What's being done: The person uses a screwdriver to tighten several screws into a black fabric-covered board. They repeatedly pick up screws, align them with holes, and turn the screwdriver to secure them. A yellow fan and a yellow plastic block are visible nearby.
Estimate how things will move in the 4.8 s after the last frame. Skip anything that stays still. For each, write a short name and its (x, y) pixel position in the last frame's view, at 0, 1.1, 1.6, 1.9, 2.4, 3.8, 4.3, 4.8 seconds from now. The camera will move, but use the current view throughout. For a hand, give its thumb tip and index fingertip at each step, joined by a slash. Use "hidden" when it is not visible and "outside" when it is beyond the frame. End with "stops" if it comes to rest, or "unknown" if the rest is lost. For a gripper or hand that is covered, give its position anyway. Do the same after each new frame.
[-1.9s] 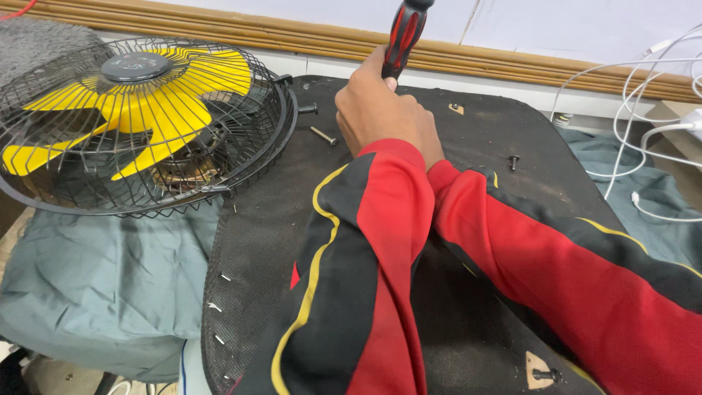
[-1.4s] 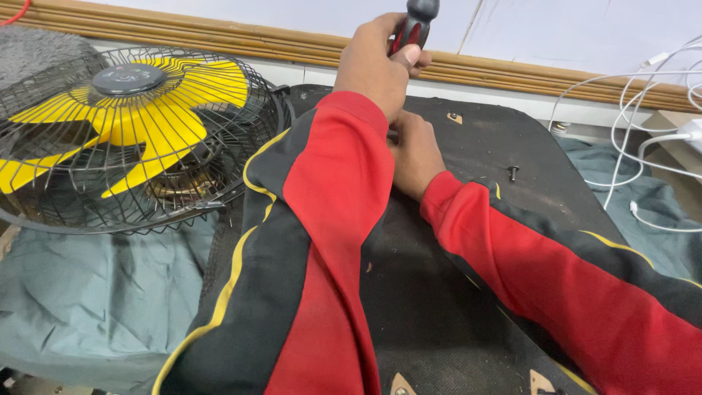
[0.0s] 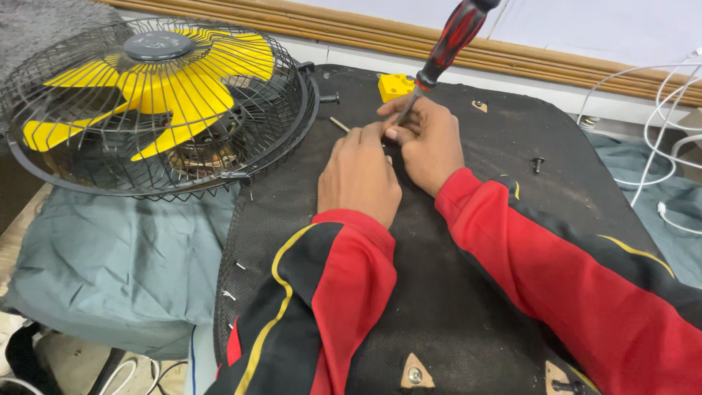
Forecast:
red and black screwdriver: (432, 70) (395, 60) (394, 60) (416, 65) (426, 65) (408, 60) (398, 54) (415, 53)
left hand: (388, 160)/(383, 131) (394, 183)/(381, 162) (395, 182)/(381, 160) (395, 182)/(381, 157) (396, 179)/(386, 151) (403, 182)/(386, 148) (412, 178)/(389, 139) (421, 184)/(386, 136)
right hand: (392, 132)/(385, 115) (385, 106)/(378, 95) (390, 112)/(387, 88) (384, 110)/(394, 96) (388, 118)/(392, 103) (382, 109)/(387, 94) (377, 109)/(387, 96) (388, 110)/(392, 87)

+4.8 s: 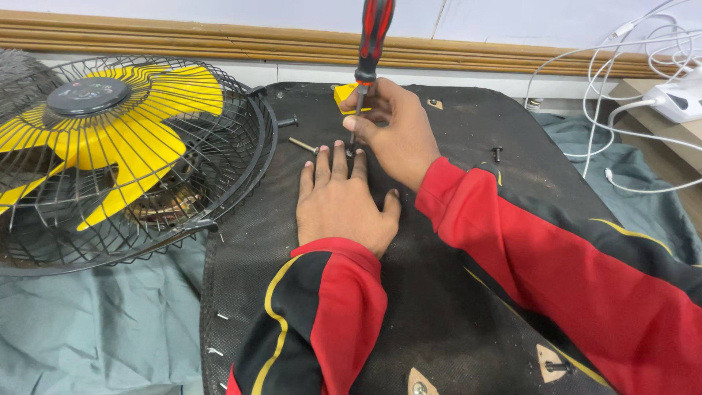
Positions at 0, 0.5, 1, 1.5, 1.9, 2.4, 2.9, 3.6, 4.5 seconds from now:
red and black screwdriver: (367, 64) (333, 69) (364, 61) (353, 59) (355, 57) (397, 65) (380, 63) (362, 64) (373, 60)
left hand: (393, 192)/(351, 148) (397, 193)/(354, 144) (395, 192)/(353, 143) (394, 195)/(354, 145) (368, 184)/(350, 162) (367, 185)/(347, 156) (368, 188)/(353, 167) (367, 187)/(351, 165) (371, 188)/(353, 157)
right hand: (349, 123)/(350, 100) (341, 122)/(339, 103) (356, 107)/(342, 93) (355, 116)/(347, 99) (346, 116)/(340, 99) (362, 120)/(358, 98) (353, 128)/(350, 119) (352, 126)/(340, 116) (352, 115)/(352, 99)

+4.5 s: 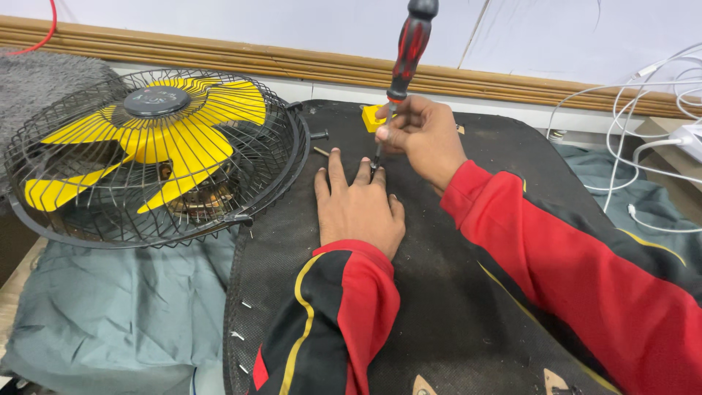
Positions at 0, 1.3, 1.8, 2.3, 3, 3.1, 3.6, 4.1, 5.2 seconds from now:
red and black screwdriver: (400, 81) (386, 79) (403, 79) (387, 77) (399, 77) (399, 75) (391, 74) (391, 74) (415, 77)
left hand: (391, 198)/(376, 168) (395, 198)/(376, 162) (408, 202)/(377, 157) (406, 200)/(377, 158) unknown
right hand: (377, 130)/(379, 116) (371, 127)/(372, 115) (381, 125)/(383, 110) (378, 125)/(373, 113) (378, 124)/(379, 112) (385, 124)/(380, 107) (382, 123)/(374, 105) (383, 118)/(380, 104) (388, 118)/(385, 105)

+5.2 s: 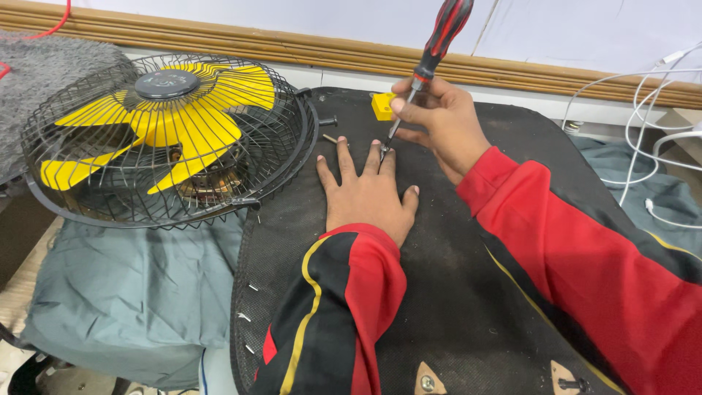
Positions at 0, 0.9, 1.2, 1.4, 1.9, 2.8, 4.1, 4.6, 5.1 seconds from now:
red and black screwdriver: (428, 64) (466, 146) (462, 151) (466, 149) (465, 151) (461, 151) (488, 148) (462, 167) (512, 92)
short black screw: (384, 151) (397, 158) (400, 151) (400, 151) (396, 151) (386, 154) hidden (391, 150) (391, 150)
left hand: (411, 190)/(385, 149) (400, 190)/(391, 146) (388, 158)/(392, 124) (396, 159)/(388, 131) (390, 163)/(381, 111) (397, 158)/(377, 117) (398, 210)/(425, 161) (414, 194)/(420, 175) (434, 190)/(408, 151)
right hand: (399, 106)/(397, 92) (482, 171)/(485, 155) (481, 177)/(484, 161) (485, 175)/(486, 157) (482, 174)/(480, 159) (478, 174)/(475, 161) (518, 163)/(500, 152) (472, 201)/(475, 186) (503, 129)/(499, 129)

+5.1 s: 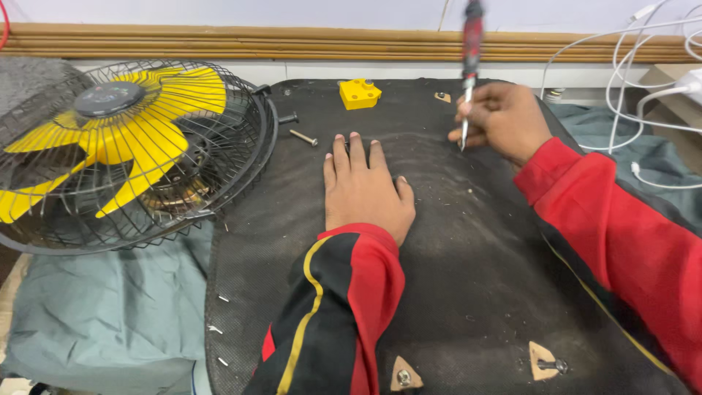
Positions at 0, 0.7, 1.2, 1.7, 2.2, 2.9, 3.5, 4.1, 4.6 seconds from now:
red and black screwdriver: (469, 68) (490, 27) (468, 20) (465, 19) (503, 98) (564, 161) (563, 154) (540, 138) (567, 143)
short black screw: (347, 144) (347, 144) (347, 144) (347, 144) (357, 152) (382, 157) (402, 178) (423, 200) (424, 205)
right hand: (464, 107)/(462, 107) (464, 56)/(469, 54) (458, 58)/(449, 53) (443, 61)/(457, 56) (444, 126)/(450, 121) (501, 179)/(508, 172) (505, 176)/(507, 174) (498, 176)/(502, 175) (514, 168)/(517, 170)

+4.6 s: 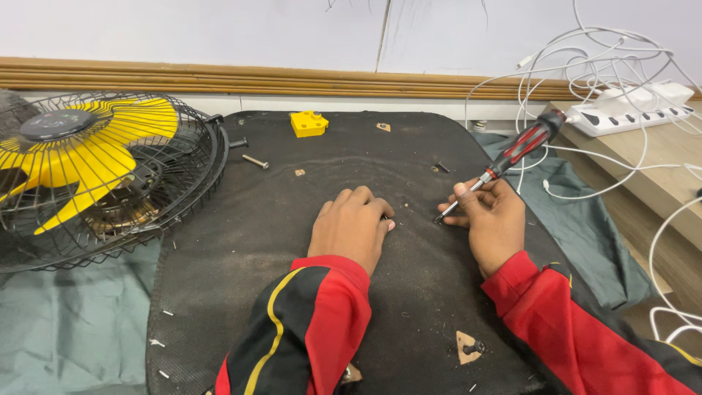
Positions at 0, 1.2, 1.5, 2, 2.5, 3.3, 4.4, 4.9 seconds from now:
red and black screwdriver: (500, 165) (504, 164) (498, 163) (484, 163) (464, 160) (345, 77) (331, 78) (306, 79)
short black screw: (384, 218) (291, 160) (296, 156) (300, 157) (315, 160) (307, 157) stops
left hand: (392, 222)/(389, 217) (290, 169)/(289, 145) (296, 167)/(302, 144) (299, 165)/(310, 139) (307, 167)/(305, 139) (307, 167)/(289, 126) (310, 163)/(299, 143) (300, 162)/(300, 141)
right hand: (460, 186)/(463, 188) (463, 190)/(473, 185) (459, 190)/(468, 185) (448, 193)/(458, 190) (440, 189)/(443, 189) (320, 115)/(322, 107) (316, 125)/(312, 110) (300, 129)/(301, 116)

